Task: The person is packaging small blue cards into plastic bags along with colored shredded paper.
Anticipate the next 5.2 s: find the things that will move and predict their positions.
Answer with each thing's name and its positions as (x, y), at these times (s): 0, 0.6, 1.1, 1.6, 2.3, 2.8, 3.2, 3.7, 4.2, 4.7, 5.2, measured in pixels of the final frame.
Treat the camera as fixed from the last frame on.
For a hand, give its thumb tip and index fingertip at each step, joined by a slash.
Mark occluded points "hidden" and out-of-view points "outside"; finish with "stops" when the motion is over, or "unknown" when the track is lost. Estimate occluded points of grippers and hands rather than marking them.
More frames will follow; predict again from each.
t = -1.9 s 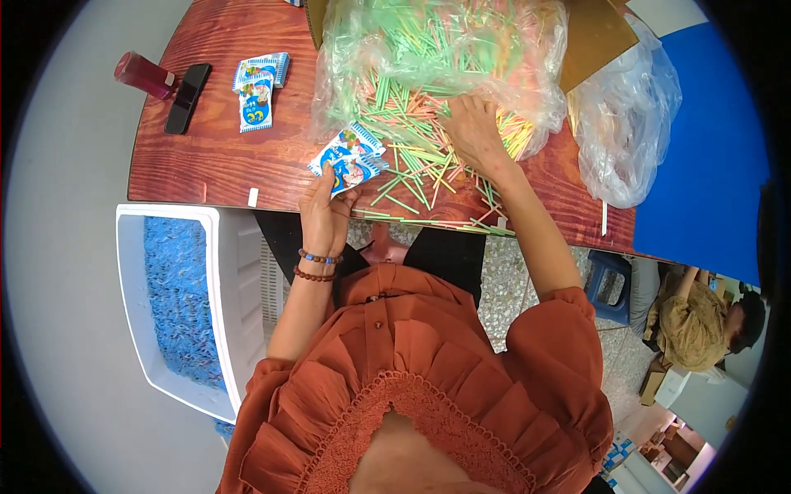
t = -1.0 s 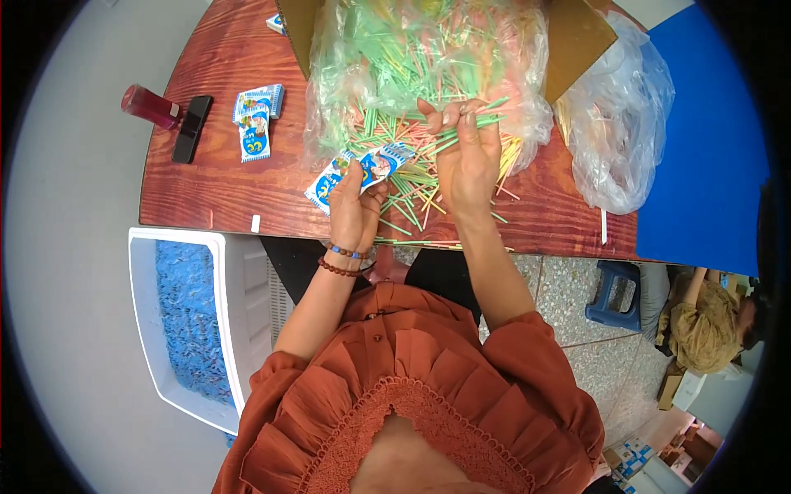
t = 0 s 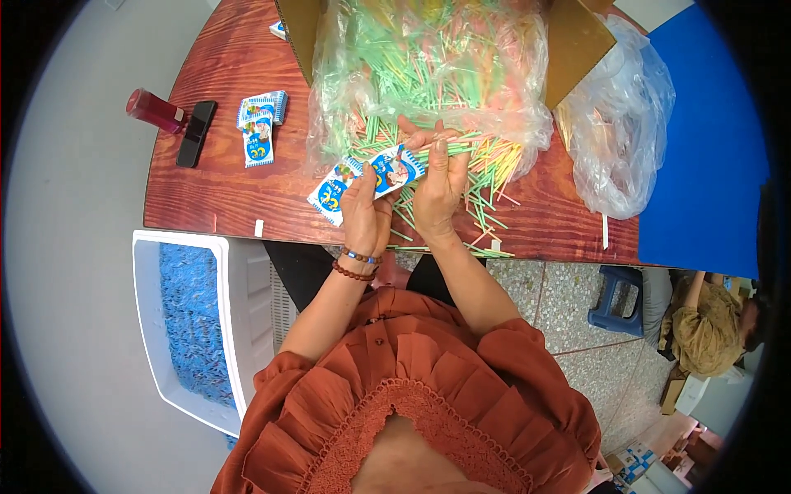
blue and white candy packet: (391, 170) (393, 161) (352, 155) (250, 160) (259, 151) stops
left hand: (367, 167)/(384, 164) (369, 158)/(385, 150) (326, 164)/(343, 147) (236, 184)/(239, 172) (333, 198)/(312, 199) (310, 197)/(297, 199) (310, 189)/(312, 184) (327, 189)/(332, 186) (321, 188)/(336, 192) (311, 193)/(326, 200) (310, 195)/(323, 200)
right hand: (441, 142)/(428, 140) (422, 135)/(402, 123) (368, 163)/(364, 151) (260, 146)/(262, 146) (349, 173)/(350, 169) (366, 175)/(364, 161) (347, 189)/(343, 182) (360, 189)/(359, 188) (372, 203)/(367, 183) (419, 157)/(424, 151) (411, 156)/(410, 140)

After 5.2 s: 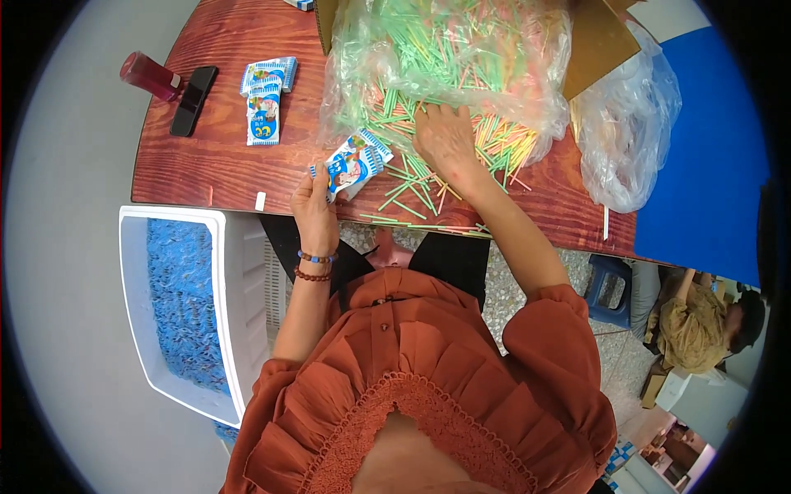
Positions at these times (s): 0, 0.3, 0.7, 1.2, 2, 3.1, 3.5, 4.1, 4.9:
blue and white candy packet: (347, 168) (349, 168) (366, 164) (404, 146) (394, 144) (307, 131) (273, 124) (266, 127) (266, 127)
blue and white candy packet: (373, 148) (373, 148) (373, 148) (373, 148) (373, 148) (373, 148) (373, 148) (340, 163) (368, 166)
bunch of colored candy straws: hidden hidden (460, 117) (497, 113) (461, 128) hidden hidden hidden hidden
left hand: (318, 168)/(331, 173) (321, 166)/(334, 172) (335, 160)/(350, 161) (375, 141)/(385, 149) (364, 139)/(378, 141) (291, 144)/(297, 134) (281, 168)/(270, 160) (341, 166)/(320, 167) (330, 156)/(325, 151)
right hand: (423, 132)/(422, 117) (427, 130)/(433, 121) (450, 115)/(443, 106) (502, 102)/(496, 100) (451, 120)/(434, 112) (314, 126)/(311, 118) (279, 103)/(285, 93) (381, 157)/(385, 146) (366, 157)/(368, 153)

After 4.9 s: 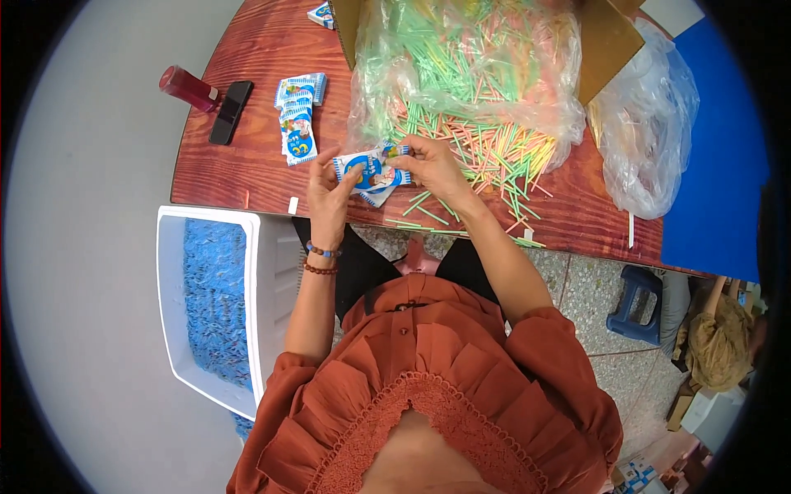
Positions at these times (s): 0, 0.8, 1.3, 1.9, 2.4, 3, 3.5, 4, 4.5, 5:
blue and white candy packet: (373, 168) (384, 171) (387, 177) (386, 185) (382, 192) (383, 191) (384, 187) (391, 171) (411, 158) (411, 159)
left hand: (356, 166)/(352, 162) (356, 169)/(372, 172) (361, 172)/(374, 169) (355, 173)/(371, 175) (356, 180)/(372, 180) (356, 179)/(373, 181) (357, 178)/(374, 179) (366, 167)/(383, 171) (387, 153)/(400, 161) (385, 153)/(403, 152)
right hand: (391, 167)/(393, 163) (420, 159)/(413, 161) (403, 193)/(401, 173) (392, 213)/(395, 199) (391, 214)/(382, 198) (487, 145)/(482, 130) (479, 136)/(474, 126) (478, 119)/(472, 124) (486, 110)/(463, 117) (469, 121)/(447, 121)

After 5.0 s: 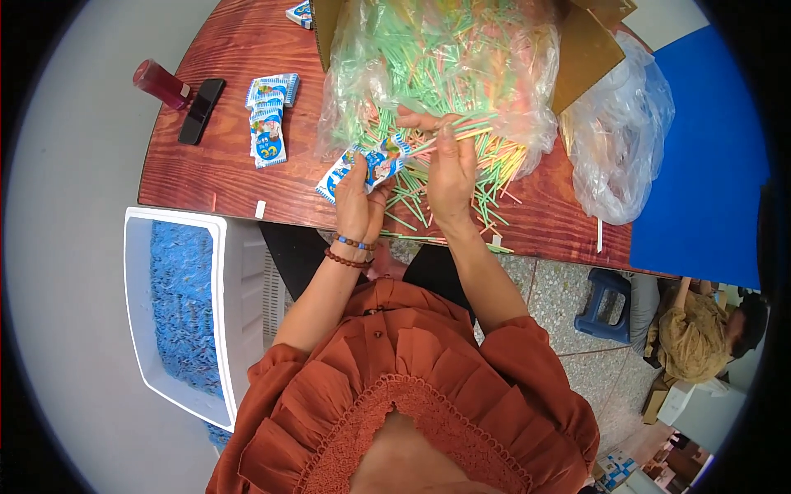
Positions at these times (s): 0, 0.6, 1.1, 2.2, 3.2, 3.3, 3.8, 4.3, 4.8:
blue and white candy packet: (383, 162) (379, 162) (384, 161) (370, 186) (382, 194) (377, 189) (370, 185) (373, 185) (378, 170)
bunch of colored candy straws: (452, 132) (424, 141) (428, 135) hidden hidden hidden hidden hidden hidden
left hand: (356, 156)/(374, 155) (353, 152)/(363, 148) (357, 150)/(368, 154) (344, 164)/(363, 158) (352, 172)/(370, 174) (349, 172)/(366, 175) (341, 170)/(357, 166) (342, 172)/(359, 167) (352, 161)/(370, 161)
right hand: (444, 126)/(421, 125) (413, 143)/(409, 133) (411, 147)/(415, 143) (400, 181)/(401, 170) (410, 203)/(404, 199) (429, 183)/(425, 180) (438, 148)/(439, 138) (443, 144)/(444, 134) (454, 117)/(444, 115)

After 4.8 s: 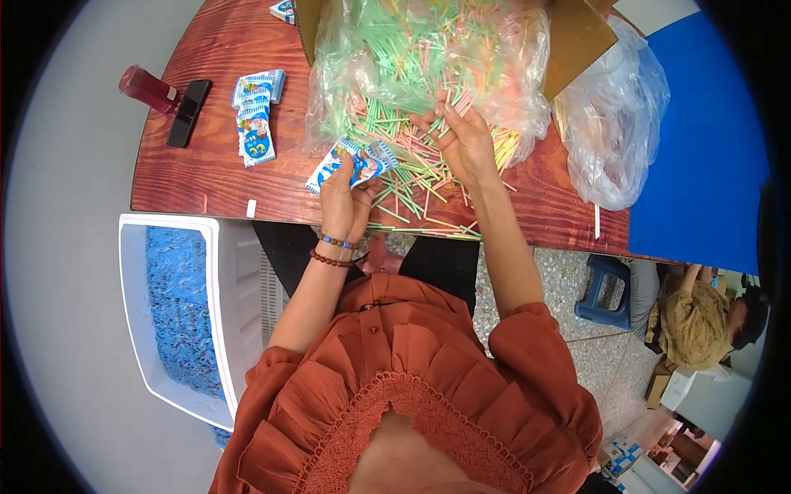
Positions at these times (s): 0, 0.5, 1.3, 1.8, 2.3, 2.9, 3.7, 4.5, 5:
blue and white candy packet: (370, 163) (371, 157) (365, 147) (348, 154) (346, 154) (283, 141) (255, 147) stops
bunch of colored candy straws: (450, 116) (422, 125) hidden hidden hidden hidden hidden hidden hidden
left hand: (343, 155)/(361, 154) (342, 150)/(361, 148) (335, 144)/(357, 132) (317, 151)/(337, 139) (313, 151)/(335, 142) (262, 160)/(283, 139) (293, 173)/(282, 165) (313, 181)/(303, 178) (319, 172)/(323, 169)
right hand: (445, 106)/(435, 104) (418, 117)/(403, 115) (397, 115)/(375, 98) (422, 135)/(424, 135) (408, 131)/(413, 129) (303, 146)/(306, 132) (282, 111)/(288, 111) (352, 160)/(355, 148) (355, 166)/(360, 170)

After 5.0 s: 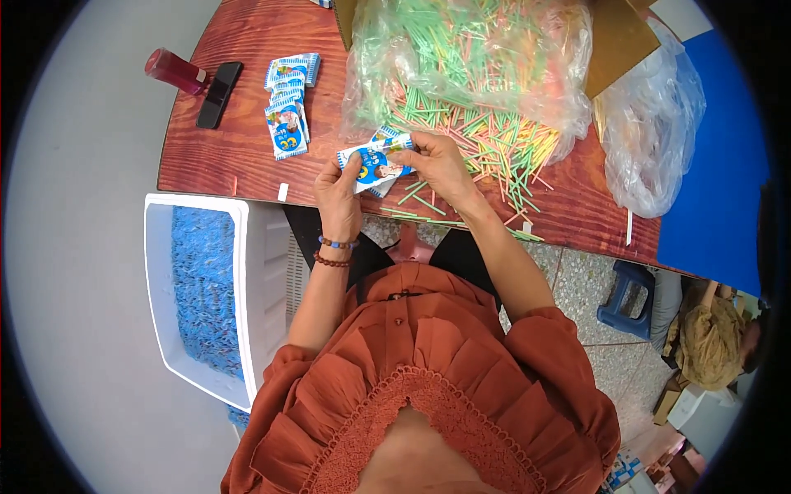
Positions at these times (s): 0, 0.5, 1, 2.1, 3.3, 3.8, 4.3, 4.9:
blue and white candy packet: (376, 163) (381, 170) (382, 171) (377, 168) (363, 170) (371, 171) (419, 154) (439, 126)
bunch of colored candy straws: hidden hidden hidden hidden hidden (499, 130) (477, 166) (472, 159)
left hand: (354, 158)/(359, 155) (346, 160)/(357, 161) (348, 159)/(358, 163) (340, 157)/(365, 165) (336, 163)/(356, 166) (341, 164)/(360, 167) (384, 142)/(405, 144) (404, 114)/(422, 125)
right hand: (393, 155)/(397, 159) (394, 160)/(395, 161) (396, 157)/(404, 164) (475, 157)/(478, 144) (463, 164)/(464, 161) (491, 128)/(492, 116) (477, 142)/(469, 133) (466, 136)/(455, 136)

